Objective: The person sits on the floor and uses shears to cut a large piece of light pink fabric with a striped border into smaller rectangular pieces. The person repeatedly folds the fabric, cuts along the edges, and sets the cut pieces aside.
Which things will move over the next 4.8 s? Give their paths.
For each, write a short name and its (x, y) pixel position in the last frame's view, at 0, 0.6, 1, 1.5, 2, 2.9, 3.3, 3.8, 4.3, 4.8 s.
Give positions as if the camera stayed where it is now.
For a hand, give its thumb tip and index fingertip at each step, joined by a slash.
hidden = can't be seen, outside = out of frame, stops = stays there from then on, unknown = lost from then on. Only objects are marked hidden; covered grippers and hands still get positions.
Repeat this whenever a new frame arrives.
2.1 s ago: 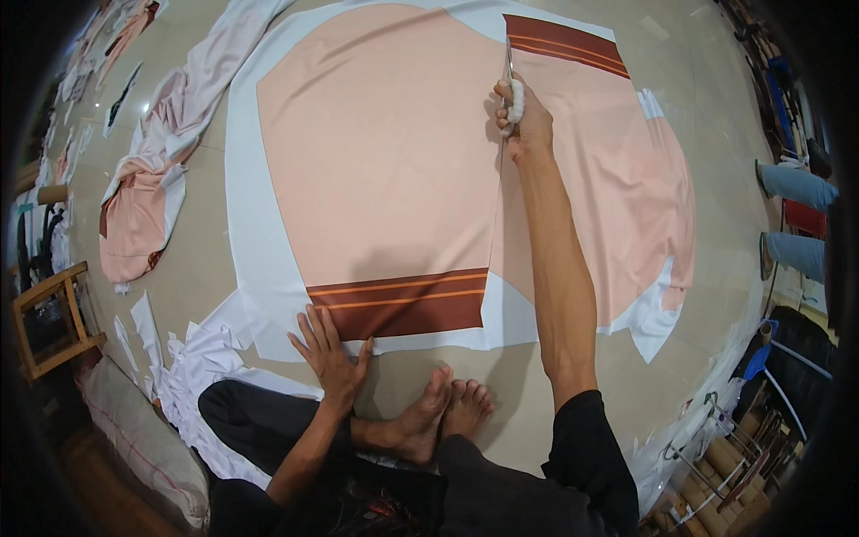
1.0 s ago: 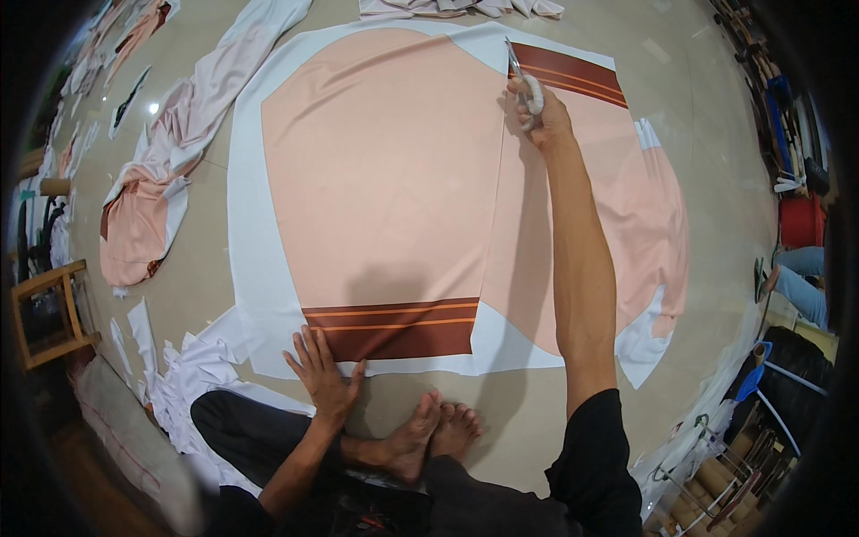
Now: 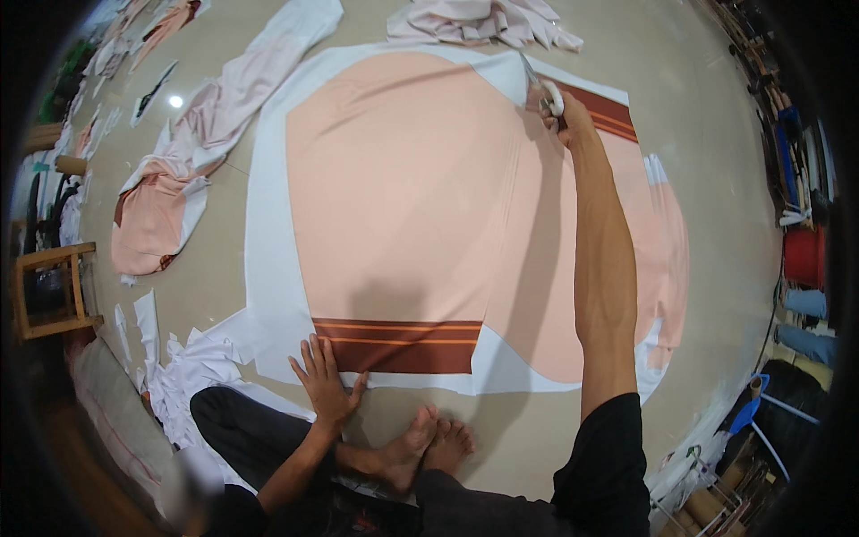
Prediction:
metal shears with white-wrapped handle: (541, 86) (530, 271) (683, 286) (467, 334) (703, 415) (698, 313) (608, 336) (495, 413) (480, 428) (476, 426)
large pink fabric panel with striped border and wide white margin: (396, 222) (396, 222) (396, 222) (385, 221) (395, 416) (477, 233) (508, 233) (498, 268) (488, 311) (488, 311)
crumpled pink fabric panel with striped border: (638, 242) (638, 242) (639, 250) (648, 320) stops
left hand: (364, 373)/(324, 340) (368, 369)/(326, 337) (330, 361)/(301, 340) (269, 337)/(264, 341) (170, 417)/(158, 356) (365, 407)/(362, 368) (437, 364)/(431, 333) (448, 376)/(416, 328) (431, 393)/(396, 346) (428, 393)/(395, 347)
right hand: (541, 84)/(535, 89) (524, 301)/(536, 264) (668, 299)/(683, 293) (463, 364)/(475, 342) (659, 452)/(686, 395) (684, 326)/(701, 297) (589, 352)/(614, 330) (493, 429)/(500, 398) (474, 444)/(483, 415) (467, 442)/(478, 413)

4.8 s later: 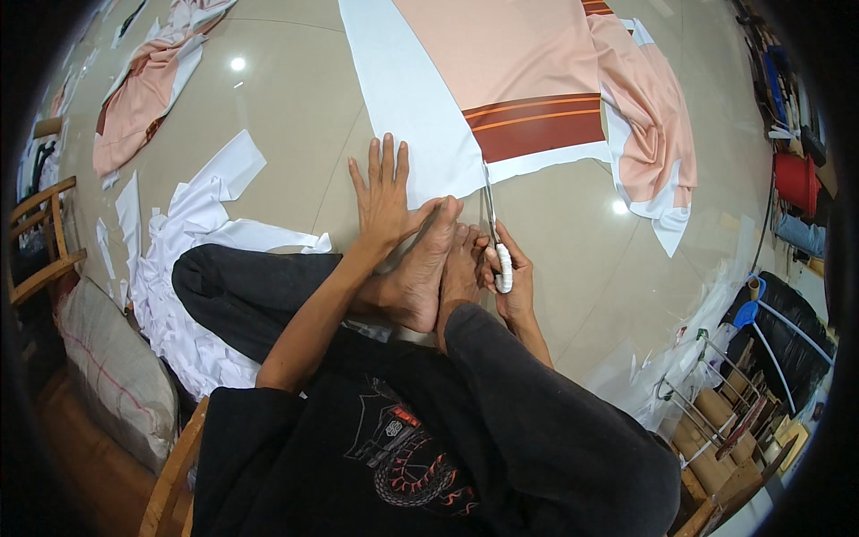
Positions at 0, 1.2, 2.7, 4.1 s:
metal shears with white-wrapped handle: (495, 235) (515, 206) (485, 145) (452, 82)
right hand: (488, 252)/(495, 221) (512, 223)/(508, 193) (482, 158)/(481, 137) (448, 93)/(448, 79)

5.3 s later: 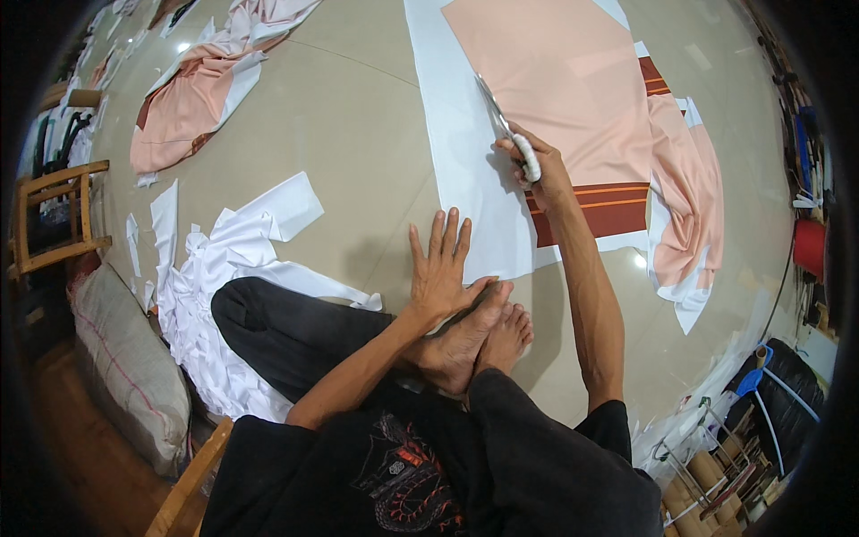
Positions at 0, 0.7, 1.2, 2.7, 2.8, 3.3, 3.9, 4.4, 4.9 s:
metal shears with white-wrapped handle: (509, 132) (491, 81) (478, 55) (622, 319) (624, 306) (640, 278) (601, 299) (547, 357) (534, 326)
large pink fabric panel with striped border and wide white margin: (561, 101) (561, 101) (561, 101) (601, 225) (613, 225) (602, 217) (620, 206) (587, 227) (581, 229)
right hand: (505, 142)/(503, 125) (487, 90)/(484, 84) (475, 65)/(473, 58) (611, 330)/(635, 314) (604, 315)/(628, 298) (625, 295)/(647, 274) (585, 309)/(600, 286) (538, 372)/(549, 341) (536, 342)/(528, 313)

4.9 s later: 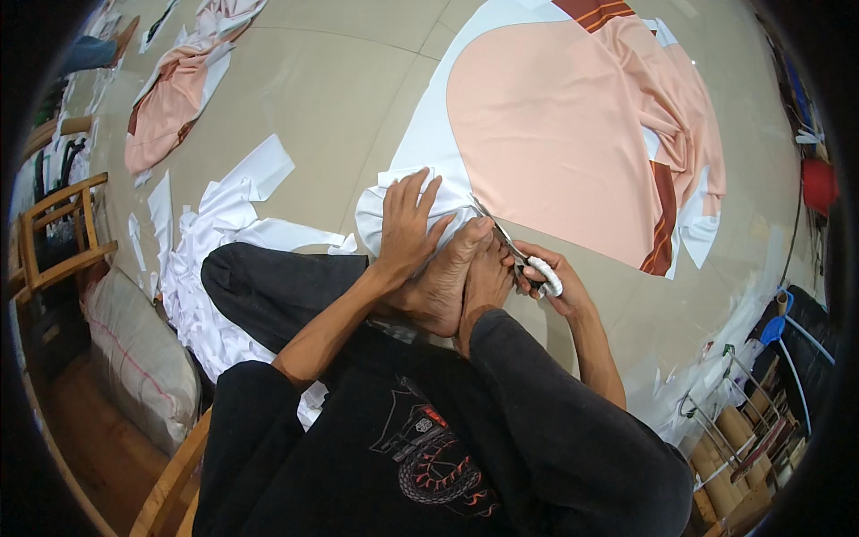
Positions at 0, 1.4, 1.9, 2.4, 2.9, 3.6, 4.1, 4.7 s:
metal shears with white-wrapped handle: (517, 252) (631, 312) (635, 298) stops
large pink fabric panel with striped border and wide white margin: (550, 141) (485, 124) (457, 114) (463, 112) (463, 147) (464, 163) (461, 163) (469, 169)
left hand: (449, 218)/(437, 178) (341, 97)/(343, 71) (337, 32)/(348, 10) outside (251, 112)/(249, 103) (262, 124)/(259, 122) (265, 131)/(262, 129) (303, 123)/(305, 97)
right hand: (523, 270)/(513, 243) (618, 329)/(637, 317) (627, 172)/(627, 162) (631, 129)/(633, 122) (608, 224)/(607, 218) (591, 255)/(595, 251) (583, 265)/(588, 257) (583, 267)/(586, 261)

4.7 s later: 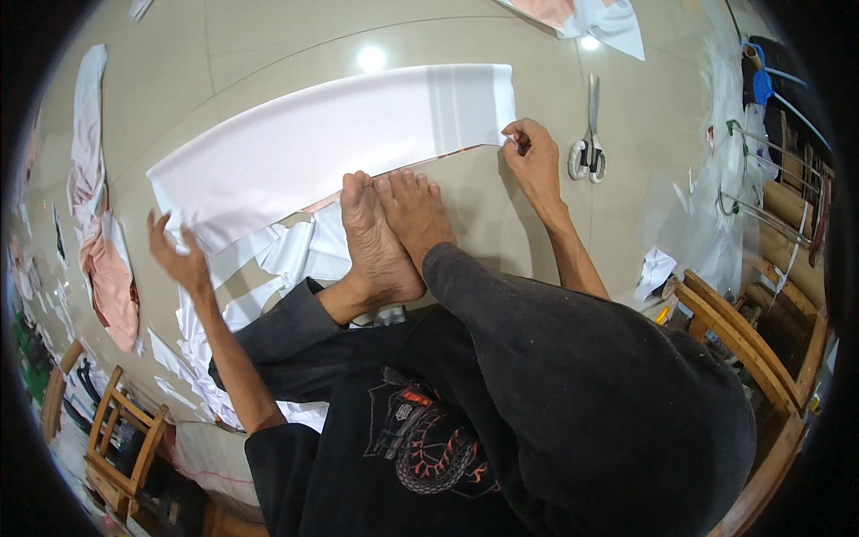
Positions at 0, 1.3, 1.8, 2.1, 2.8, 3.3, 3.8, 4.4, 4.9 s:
metal shears with white-wrapped handle: (591, 134) (591, 134) (591, 134) (595, 148) (473, 162) (468, 124) (465, 122) (459, 104) (453, 99)
large pink fabric panel with striped border and wide white margin: (336, 138) (276, 114) (287, 110) stops
left hand: (186, 222)/(171, 205) (373, 70)/(350, 25) (430, 64)/(409, 13) stops
right hand: (512, 140)/(512, 132) (456, 62)/(459, 58) (527, 82)/(529, 73) (594, 170)/(607, 155) (500, 178)/(479, 152) (468, 143)/(470, 114) (461, 144)/(468, 111) (454, 122)/(462, 98) (450, 117)/(457, 94)

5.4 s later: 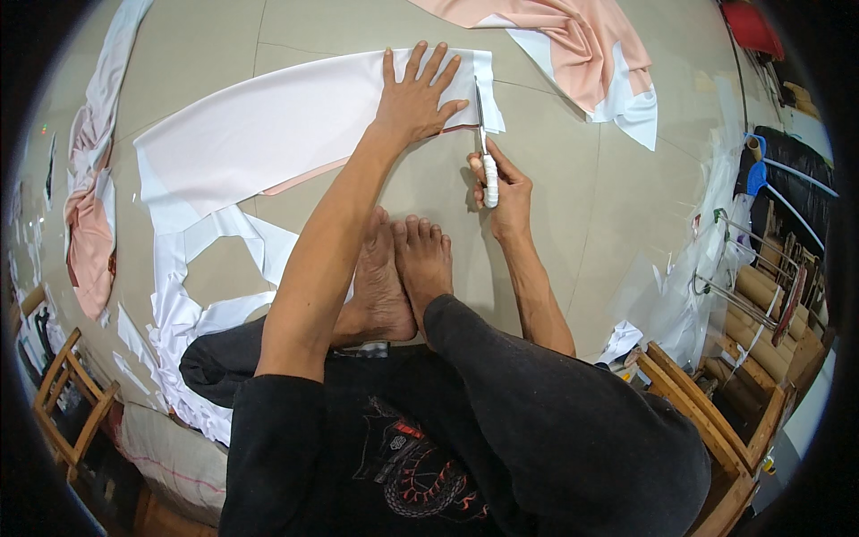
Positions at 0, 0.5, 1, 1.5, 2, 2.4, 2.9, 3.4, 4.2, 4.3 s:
metal shears with white-wrapped handle: (485, 148) (481, 135) (482, 119) (492, 114) (559, 179) (568, 166) (564, 188) stops
large pink fabric panel with striped border and wide white margin: (306, 119) (306, 119) (306, 119) (306, 119) (306, 119) (306, 119) (293, 108) (358, 113) (381, 67) (376, 67)
small white fabric strip: (489, 90) (489, 90) (489, 90) (489, 90) (458, 99) (123, 342) hidden hidden hidden hidden
right hand: (472, 161)/(482, 140) (468, 148)/(479, 127) (466, 130)/(476, 113) (483, 129)/(491, 112) (545, 181)/(560, 165) (567, 192)/(580, 168) (411, 129)/(405, 95) (486, 77)/(480, 57) (435, 114)/(432, 99) (417, 114)/(417, 103)

